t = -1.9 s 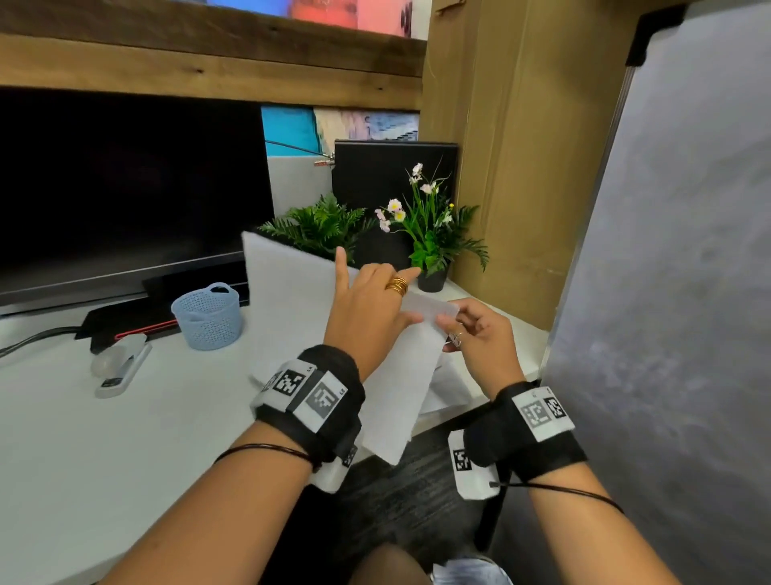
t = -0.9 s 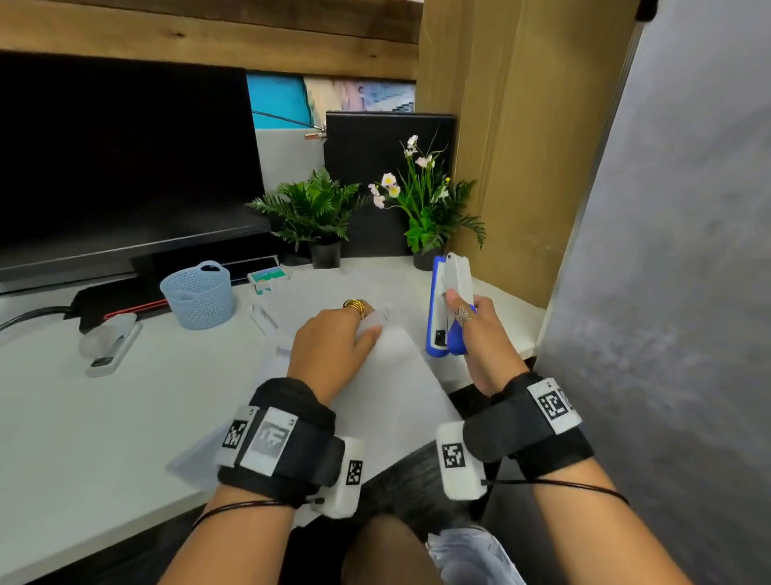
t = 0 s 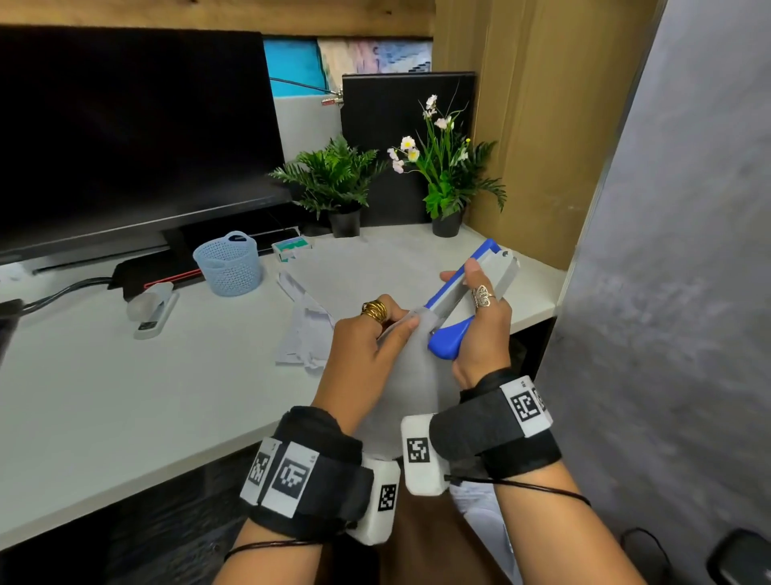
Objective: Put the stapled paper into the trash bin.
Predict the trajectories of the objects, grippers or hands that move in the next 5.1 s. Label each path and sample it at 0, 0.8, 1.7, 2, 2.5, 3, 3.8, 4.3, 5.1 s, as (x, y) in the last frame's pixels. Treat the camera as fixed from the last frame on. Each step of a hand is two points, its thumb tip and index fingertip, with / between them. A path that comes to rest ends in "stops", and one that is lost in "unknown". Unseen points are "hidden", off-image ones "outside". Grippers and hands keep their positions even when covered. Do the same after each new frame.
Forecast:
blue and white stapler: (467, 299) (481, 305) (504, 296) (495, 292) (506, 294) stops
white paper sheets: (404, 392) (417, 409) (432, 388) (436, 372) (449, 343) (457, 383) (507, 411) (512, 497) (488, 501)
left hand: (415, 317)/(405, 334) (433, 327)/(422, 345) (408, 311)/(397, 318) (412, 301)/(413, 299) (446, 334)/(438, 334) (464, 356)/(454, 348) (544, 411)/(554, 417) (479, 352)/(453, 314) (471, 349)/(451, 318)
right hand: (465, 261)/(452, 273) (496, 263)/(477, 270) (502, 283)/(518, 280) (478, 276)/(490, 264) (458, 321)/(452, 308) (484, 322)/(477, 313) (553, 391)/(548, 382) (541, 449)/(531, 449) (484, 418)/(489, 405)

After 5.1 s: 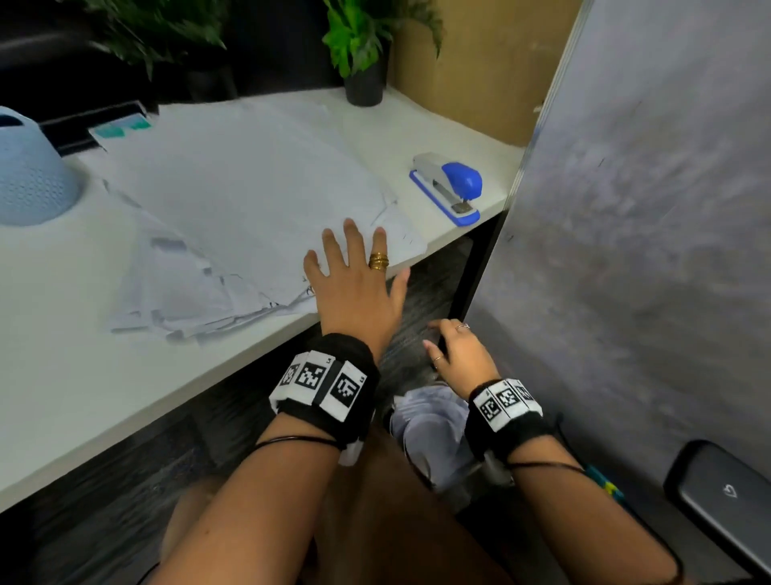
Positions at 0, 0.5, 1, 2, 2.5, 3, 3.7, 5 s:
blue and white stapler: (447, 188) (447, 188) (447, 188) (447, 188) (447, 188) (447, 188) (447, 188) (395, 127)
white paper sheets: (247, 193) (247, 193) (254, 245) (273, 196) (283, 191) (278, 204) (317, 351) (310, 334)
left hand: (403, 268)/(375, 227) (290, 319)/(316, 260) (348, 356)/(333, 340) (338, 301)/(343, 259) (351, 291)/(349, 239) (331, 45)/(304, 3) (269, 150)/(261, 196) (278, 228)/(278, 230)
right hand: (424, 341)/(429, 324) (396, 258)/(392, 297) (374, 248)/(384, 277) (410, 200)/(414, 184) (432, 171)/(425, 173) (428, 96)/(425, 73) (356, 224)/(348, 234) (367, 144)/(377, 115)

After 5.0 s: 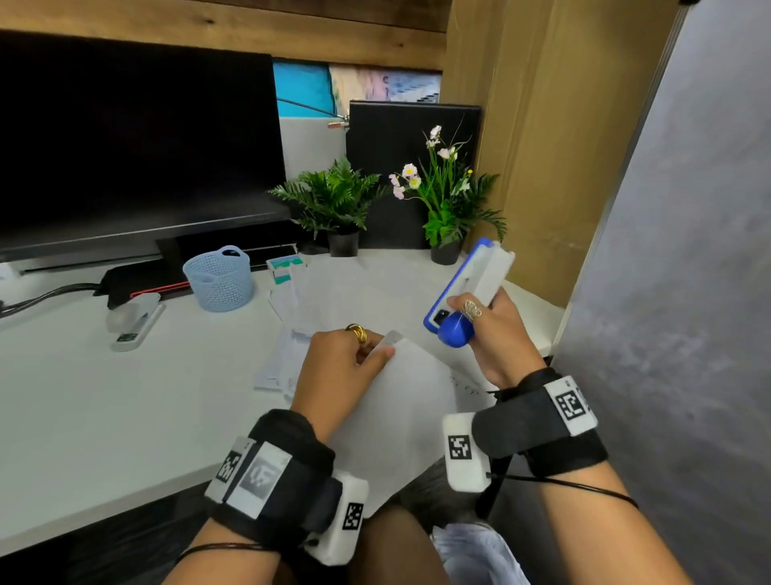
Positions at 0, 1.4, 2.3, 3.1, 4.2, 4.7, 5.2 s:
blue and white stapler: (467, 291) (468, 353) (487, 348) (500, 339) stops
white paper sheets: (392, 416) (395, 471) (403, 473) (407, 459) (455, 409) (471, 429) (478, 446)
left hand: (389, 340)/(386, 342) (430, 393)/(417, 396) (440, 398)/(426, 402) (380, 355)/(372, 356) (428, 424)/(421, 416) (449, 434)/(440, 430) (444, 430)/(440, 427)
right hand: (449, 300)/(457, 284) (462, 311)/(450, 323) (500, 305)/(479, 314) (500, 310)/(503, 329) (476, 392)/(463, 396) (517, 409)/(506, 426) (501, 411)/(493, 412)

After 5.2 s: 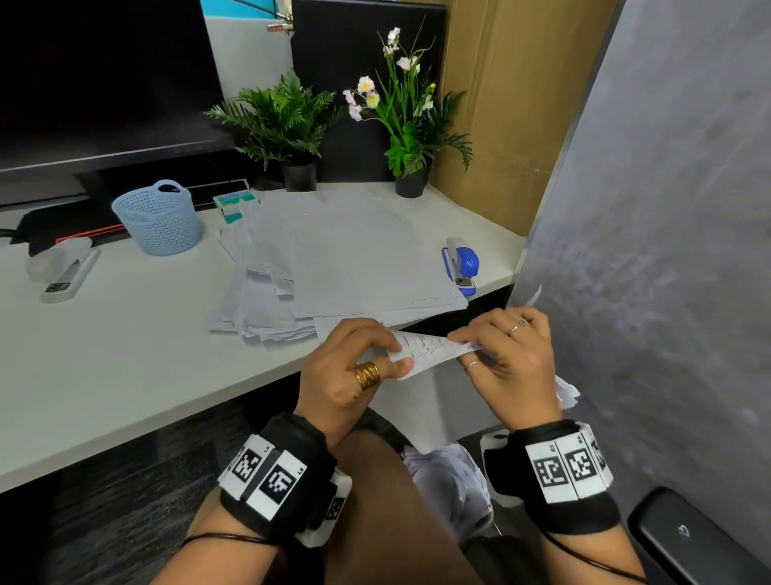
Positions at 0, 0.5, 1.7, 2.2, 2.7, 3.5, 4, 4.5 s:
blue and white stapler: (460, 265) (460, 265) (460, 265) (460, 265) (460, 265) (443, 251) (479, 241) (489, 265)
white paper sheets: (436, 368) (489, 433) (434, 463) hidden hidden hidden hidden hidden
white paper sheets: (361, 256) (361, 256) (361, 256) (358, 279) (312, 312) (353, 331) (371, 332) (386, 344)
left hand: (404, 356)/(400, 354) (439, 343)/(423, 314) (430, 312)/(417, 280) (390, 323)/(401, 310) (401, 272)/(401, 194) (335, 265)/(318, 283) (344, 267)/(347, 256) (376, 275)/(390, 267)
right hand: (460, 334)/(452, 337) (513, 406)/(471, 383) (439, 398)/(449, 386) (428, 305)/(429, 311) (416, 283)/(407, 263) (445, 240)/(461, 247) (472, 229)/(501, 208) (505, 225)/(516, 220)

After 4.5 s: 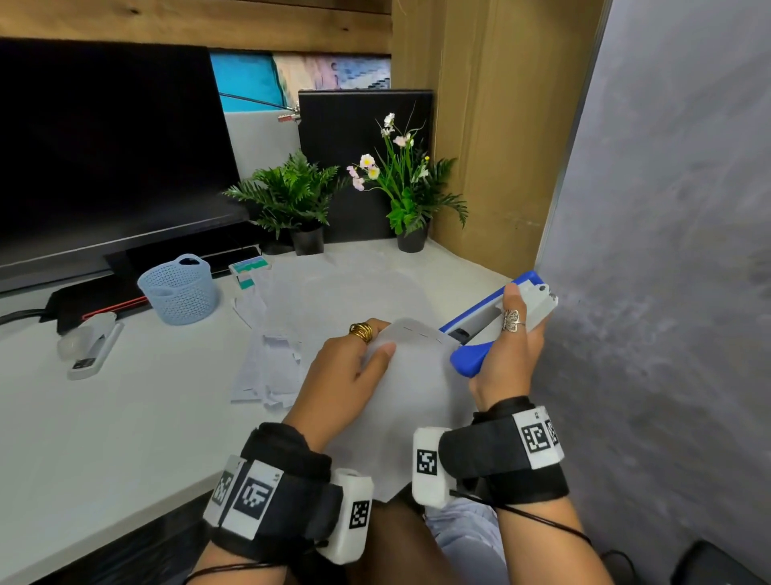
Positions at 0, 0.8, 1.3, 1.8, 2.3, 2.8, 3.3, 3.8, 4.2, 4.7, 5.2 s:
blue and white stapler: (496, 323) (488, 327) (495, 326) (471, 316) (469, 321) (478, 324) stops
white paper sheets: (404, 404) (411, 419) (414, 422) (411, 432) (415, 439) (410, 434) (447, 398) (476, 435) (488, 526) (468, 525) (471, 528)
left hand: (392, 340)/(403, 330) (425, 352)/(391, 381) (436, 356)/(403, 383) (427, 354)/(392, 378) (400, 355)/(385, 384) (402, 353)/(401, 353) (432, 407)/(433, 402) (466, 421)/(465, 409) (432, 375)/(415, 338) (441, 395)/(410, 347) (442, 395)/(409, 348)
right hand: (507, 285)/(516, 279) (506, 277)/(485, 288) (516, 282)/(487, 295) (476, 271)/(467, 284) (466, 311)/(481, 311) (431, 378)/(424, 345) (486, 384)/(481, 388) (505, 436)/(463, 412) (515, 476)/(489, 479) (494, 486)/(486, 489) (480, 465)/(501, 493)

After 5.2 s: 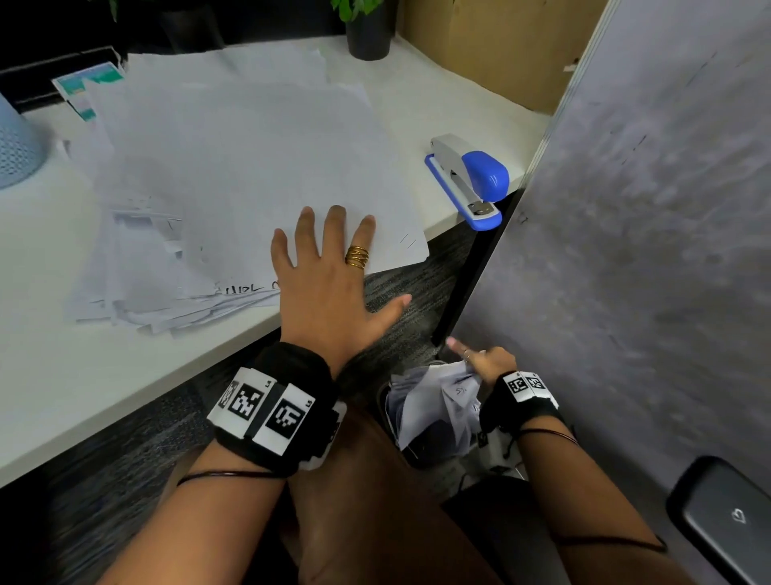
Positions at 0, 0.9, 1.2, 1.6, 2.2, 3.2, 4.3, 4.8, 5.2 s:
blue and white stapler: (466, 181) (466, 181) (466, 181) (466, 181) (466, 181) (461, 171) (441, 201) (466, 202) (470, 201)
white paper sheets: (436, 404) (417, 414) (435, 419) (435, 419) (435, 419) (435, 419) (435, 419) hidden hidden
white paper sheets: (277, 181) (277, 181) (277, 181) (277, 181) (238, 161) (334, 340) (360, 380) (394, 432) (382, 447)
left hand: (407, 290)/(360, 220) (403, 293)/(358, 220) (400, 274)/(359, 229) (388, 270)/(372, 226) (392, 241)/(390, 107) (290, 215)/(271, 183) (383, 280)/(358, 242) (392, 286)/(364, 324) (395, 289)/(358, 357)
right hand: (450, 345)/(470, 368) (410, 366)/(435, 362) (429, 330)/(442, 312) (447, 272)/(430, 281) (429, 226)/(413, 217) (449, 150)/(484, 135) (431, 113)/(432, 137) (502, 95)/(448, 118) (492, 101)/(452, 133)

